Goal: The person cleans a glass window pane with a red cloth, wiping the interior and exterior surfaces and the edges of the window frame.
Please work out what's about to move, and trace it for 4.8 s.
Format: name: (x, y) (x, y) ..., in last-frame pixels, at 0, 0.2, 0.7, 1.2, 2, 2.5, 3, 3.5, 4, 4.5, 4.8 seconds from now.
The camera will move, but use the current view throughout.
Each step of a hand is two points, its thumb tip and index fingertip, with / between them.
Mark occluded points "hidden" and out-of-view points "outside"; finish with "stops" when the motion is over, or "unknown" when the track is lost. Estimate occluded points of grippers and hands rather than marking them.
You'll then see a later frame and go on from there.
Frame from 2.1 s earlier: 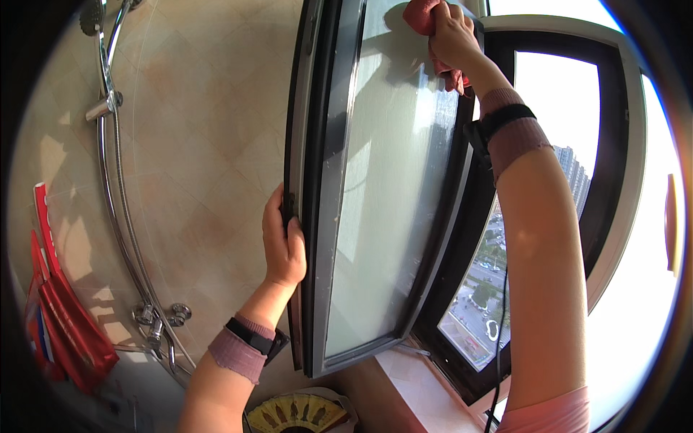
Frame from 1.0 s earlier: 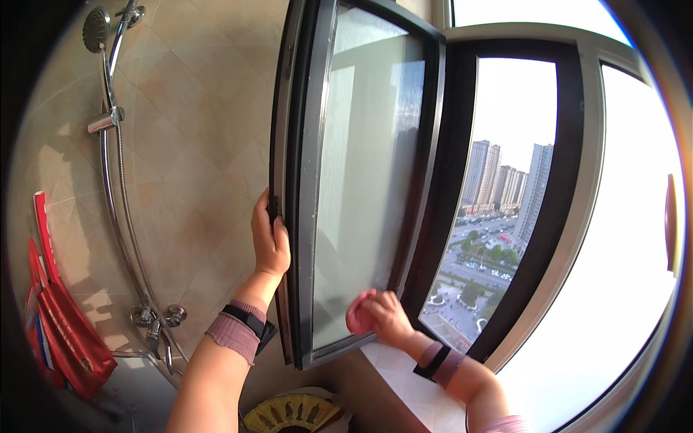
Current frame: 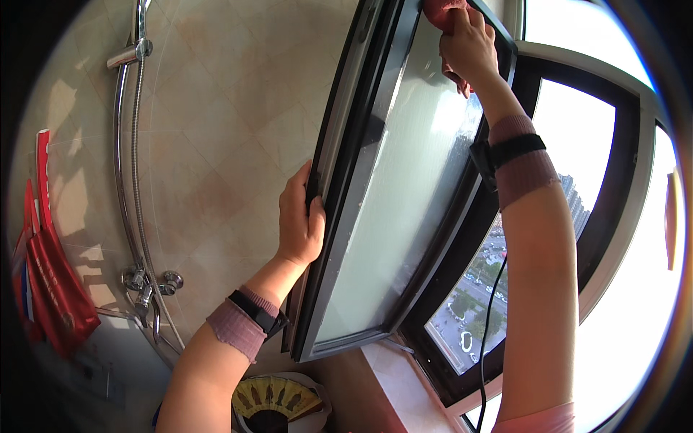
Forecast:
red cloth: (445, 19) (437, 50) (370, 290) (387, 244) (423, 58) (341, 305) (378, 232) outside (378, 25) (337, 236) (322, 304)
frosted glass window sash: (398, 179) (402, 182) (409, 179) (412, 169) (398, 186) (408, 183) (415, 167) (391, 183) (390, 189) (417, 181) (421, 183)
left hand: (314, 200)/(305, 164) (315, 199)/(308, 163) (307, 198)/(303, 162) (307, 198)/(301, 163) (316, 198)/(308, 161) (310, 196)/(304, 160) (315, 199)/(309, 163) (327, 200)/(317, 165) (292, 182)/(319, 161) (275, 158)/(326, 158) (309, 166)/(324, 154)
right hand: (444, 37)/(451, 11) (440, 73)/(442, 45) (366, 302)/(370, 284) (404, 253)/(403, 227) (416, 89)/(425, 63) (333, 321)/(335, 304) (395, 250)/(391, 222) outside (363, 57)/(361, 35) (317, 270)/(308, 257) (326, 327)/(315, 315)

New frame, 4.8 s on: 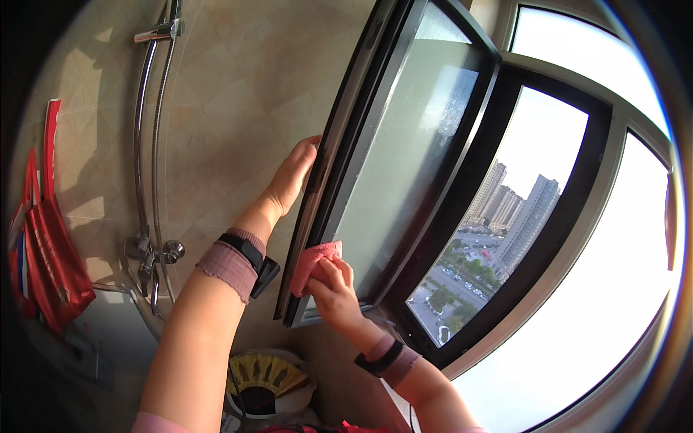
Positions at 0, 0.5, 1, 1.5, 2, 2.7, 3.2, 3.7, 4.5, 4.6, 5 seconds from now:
red cloth: (315, 266) (426, 65) (345, 168) (301, 310) (299, 340) (335, 314) (417, 233) (368, 306) (305, 346) (323, 352) (404, 379)
frosted glass window sash: (403, 162) (383, 177) (376, 191) (377, 200) (373, 215) (371, 213) (372, 215) (364, 218) (382, 214) (401, 221) (475, 237)
left hand: (312, 144)/(322, 137) (322, 162)/(321, 140) (305, 133)/(335, 134) (355, 175)/(321, 128) (345, 170)/(314, 130) (335, 167)/(311, 131) (330, 164)/(313, 132) (334, 167)/(314, 131) (355, 186)/(330, 146) (375, 208)/(350, 160) (475, 295)/(491, 240)
right hand: (318, 288)/(309, 276) (411, 22)/(419, 7) (331, 191)/(330, 173) (292, 324)/(281, 313) (298, 357)/(294, 348) (327, 331)/(325, 325) (404, 247)/(415, 236) (354, 312)/(371, 303) (317, 332)/(321, 317) (338, 340)/(339, 324) (412, 377)/(421, 359)

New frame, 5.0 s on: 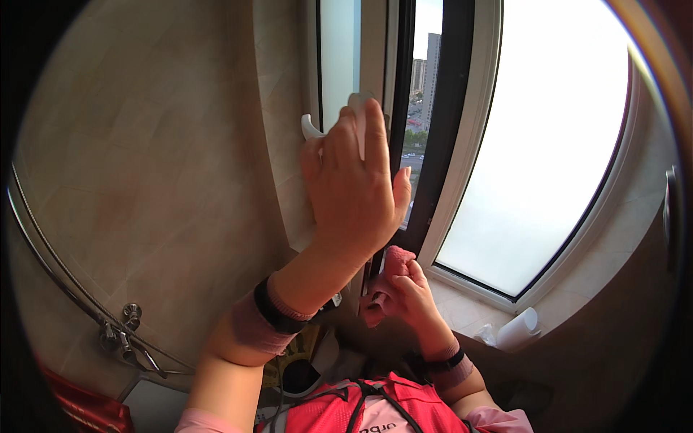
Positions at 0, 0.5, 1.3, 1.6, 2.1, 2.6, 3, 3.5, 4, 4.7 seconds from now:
red cloth: (388, 284) (432, 269) (509, 177) (498, 40) outside (469, 7) (466, 62) outside (480, 47) (455, 74)
frosted glass window sash: (344, 108) (373, 95) (387, 77) stops
left hand: (396, 169)/(374, 102) (441, 132)/(445, 102) (446, 145)/(456, 102) (448, 147)/(458, 103) (454, 145)/(458, 106) (453, 143)/(459, 108) (453, 142)/(460, 107) (455, 143)/(463, 107) (468, 72)/(447, 35) (466, 94)/(468, 46)
right hand: (393, 278)/(392, 255) (443, 265)/(445, 245) (512, 183)/(527, 158) (482, 71)/(485, 43) (455, 10)/outside (443, 24)/(438, 17) (450, 82)/(444, 82) outside (445, 64)/(443, 47) (511, 67)/(523, 37)

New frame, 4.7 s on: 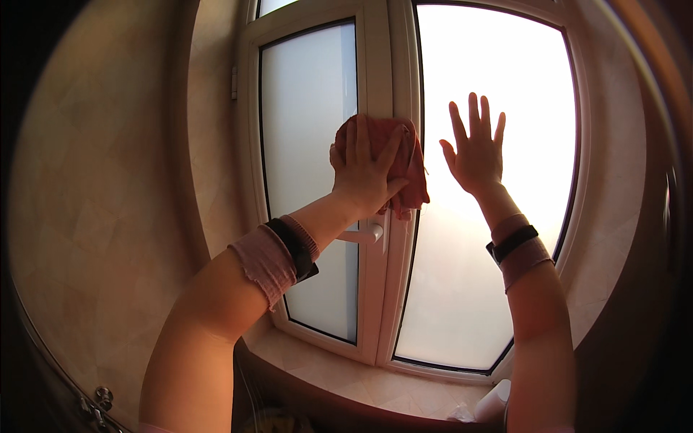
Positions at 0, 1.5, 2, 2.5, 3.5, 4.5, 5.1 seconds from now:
red cloth: (384, 162) (391, 110) (391, 3) (333, 8) (292, 31) (268, 184) (275, 211)
left hand: (399, 181)/(396, 128) (385, 141)/(412, 77) (401, 1)/outside (362, 3)/outside outside/(302, 14) (268, 185)/(252, 153) (275, 213)/(260, 182)
right hand: (443, 139)/(453, 103) (453, 135)/(468, 100) (451, 140)/(464, 103) (459, 141)/(467, 103) (473, 136)/(477, 106) (465, 128)/(471, 100) (460, 128)/(466, 97)

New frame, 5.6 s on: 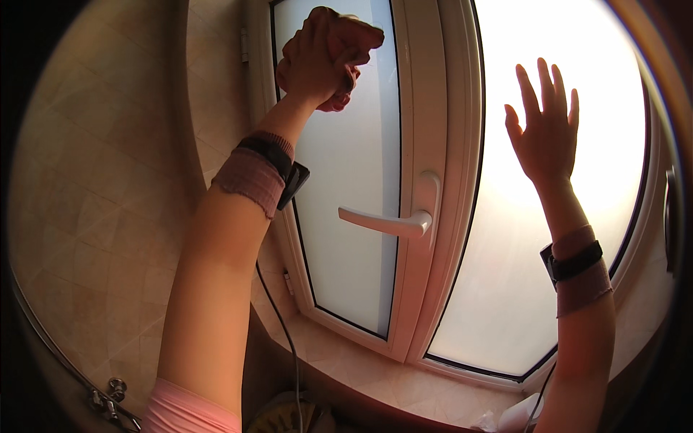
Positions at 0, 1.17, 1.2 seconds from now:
red cloth: (334, 56) (414, 224) (413, 224)
left hand: (357, 56)/(325, 16) (413, 239)/(423, 207) (413, 241)/(422, 209)

